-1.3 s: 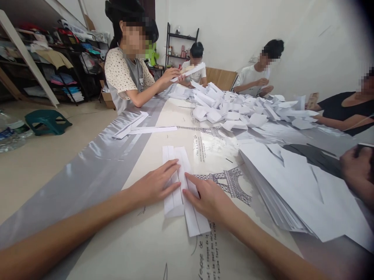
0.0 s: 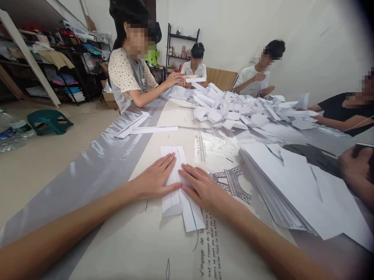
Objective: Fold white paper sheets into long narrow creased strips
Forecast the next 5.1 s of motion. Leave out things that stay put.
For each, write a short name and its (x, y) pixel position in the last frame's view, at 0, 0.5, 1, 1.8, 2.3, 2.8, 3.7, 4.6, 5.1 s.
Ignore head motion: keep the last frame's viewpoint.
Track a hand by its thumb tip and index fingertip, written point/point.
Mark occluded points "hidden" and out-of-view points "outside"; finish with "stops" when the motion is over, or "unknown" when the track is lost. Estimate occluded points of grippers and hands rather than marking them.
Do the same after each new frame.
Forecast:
folded white paper strip with curled end: (169, 180) (165, 183) (162, 178) (165, 181) (166, 181) (174, 190) (171, 192) (164, 188) (160, 183)
folded white paper strip: (187, 187) (186, 185) (182, 169) (198, 194) (196, 196) (193, 199) (190, 197) (184, 191) (181, 189)
left hand: (181, 185)/(179, 159) (179, 186)/(179, 158) (163, 166)/(171, 153) (177, 176)/(183, 164) (175, 172)/(172, 155) (178, 175)/(178, 159) (179, 175)/(178, 159) (175, 172)/(175, 155) (172, 170)/(173, 154)
right hand: (185, 186)/(177, 173) (196, 176)/(183, 173) (204, 172)/(209, 177) (190, 189)/(183, 180) (181, 186)/(176, 168) (181, 182)/(177, 170) (180, 182)/(178, 165) (182, 198)/(176, 179) (183, 240)/(176, 212)

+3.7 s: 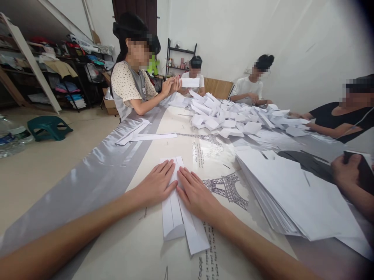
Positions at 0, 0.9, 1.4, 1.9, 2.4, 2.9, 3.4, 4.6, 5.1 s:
folded white paper strip with curled end: (170, 198) (163, 194) (159, 188) stops
folded white paper strip: (188, 204) (182, 197) (180, 195) (179, 192) (178, 190) (178, 188) (178, 188) (178, 186) (176, 185)
left hand: (177, 182)/(177, 165) (174, 178)/(174, 162) (171, 176)/(172, 160) (171, 176)/(173, 160) (171, 176)/(172, 161) (171, 177)/(173, 161) (171, 177)/(173, 161) (183, 211)/(178, 196) (182, 210)/(187, 192)
right hand: (178, 188)/(177, 172) (181, 204)/(175, 185) (181, 247)/(175, 219) unknown

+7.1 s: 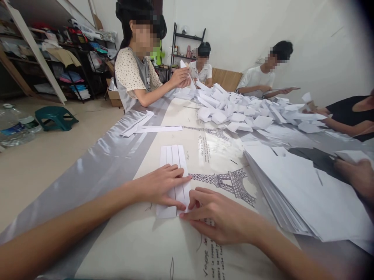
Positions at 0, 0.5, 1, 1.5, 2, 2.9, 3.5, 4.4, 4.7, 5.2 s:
folded white paper strip: (182, 178) (182, 178) (181, 177) (180, 177) (178, 179) (189, 149) (136, 131) (142, 125) stops
white paper sheet: hidden hidden hidden hidden hidden hidden hidden (270, 161) (282, 146) (193, 188)
left hand: (186, 208)/(194, 179) (186, 210)/(193, 179) (184, 216)/(194, 180) (186, 215)/(193, 180) (184, 218)/(193, 179) (154, 146)/(153, 154) (133, 144)/(137, 138) (136, 139)/(143, 133) (164, 166)/(172, 152) (174, 163)/(171, 181)
right hand: (193, 223)/(186, 225) (210, 219)/(206, 226) (197, 223)/(189, 228) (197, 220)/(198, 230) (191, 211)/(191, 217) (232, 159)/(227, 157) (221, 161)/(216, 166) (262, 163)/(258, 165) (289, 151)/(283, 162) (191, 158)/(199, 171)

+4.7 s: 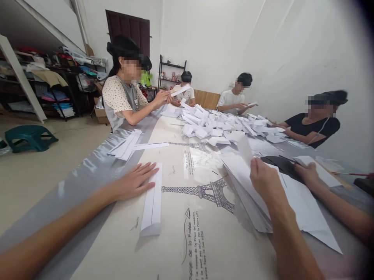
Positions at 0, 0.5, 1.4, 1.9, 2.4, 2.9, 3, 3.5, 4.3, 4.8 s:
white paper sheet: (248, 158) (178, 201) (169, 191) (167, 192) (167, 191) (167, 194) (167, 194) (169, 203) (167, 200) (161, 193)
left hand: (152, 183)/(159, 169) (160, 179)/(158, 197) (162, 177)/(156, 192) (151, 164)/(160, 187) (161, 175)/(157, 191) (160, 174)/(151, 188) (159, 173)/(155, 185) (161, 178)/(164, 181) (158, 175)/(156, 175) (153, 167)/(153, 169)
right hand: (253, 162)/(251, 171) (175, 173)/(183, 185) (175, 179)/(164, 174) (167, 190)/(159, 196) (168, 193)/(163, 198) (167, 198)/(163, 201) (167, 200)/(163, 203) (170, 193)/(172, 203) (170, 192)/(172, 200) (170, 193)/(177, 202)

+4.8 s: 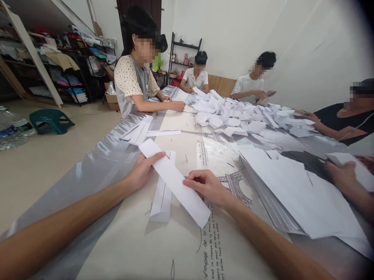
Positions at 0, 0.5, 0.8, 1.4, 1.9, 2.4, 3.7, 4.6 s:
white paper sheet: (174, 180) (173, 177) (170, 169) (171, 160) (176, 157) (179, 158) (175, 177) (190, 183)
left hand: (166, 153)/(165, 156) (154, 143)/(152, 146) (147, 141)/(145, 143) (144, 138)/(142, 139) (145, 140)/(143, 143) (145, 141)/(140, 150) (163, 171)/(156, 179) (187, 187)/(166, 193)
right hand: (184, 181)/(190, 191) (187, 182)/(196, 190) (193, 178)/(201, 187) (201, 165)/(207, 175) (211, 156)/(213, 166) (215, 155)/(217, 166) (211, 156)/(210, 165) (196, 165)/(197, 176)

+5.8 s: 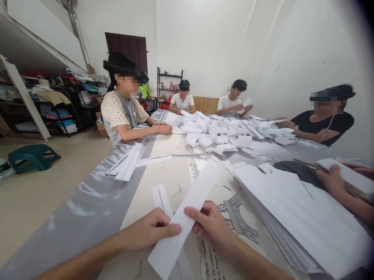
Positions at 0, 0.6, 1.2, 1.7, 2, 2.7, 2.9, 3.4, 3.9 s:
white paper sheet: (186, 215) (195, 213) (187, 232) (185, 235) (179, 240) (183, 228) (184, 225) (194, 220) (212, 227)
left hand: (184, 230)/(161, 244) (185, 222)/(163, 238) (184, 224)/(169, 241) (184, 227)/(170, 239) (182, 223)/(166, 236) (182, 218)/(167, 235) (182, 217)/(168, 233) (186, 239)/(174, 249) (177, 212)/(167, 239)
right hand: (183, 210)/(190, 225) (201, 189)/(205, 201) (180, 216)/(185, 227) (195, 199)/(200, 205) (207, 185)/(210, 193) (200, 192)/(203, 206) (185, 212)/(191, 227) (201, 190)/(210, 207) (200, 192)/(210, 205)

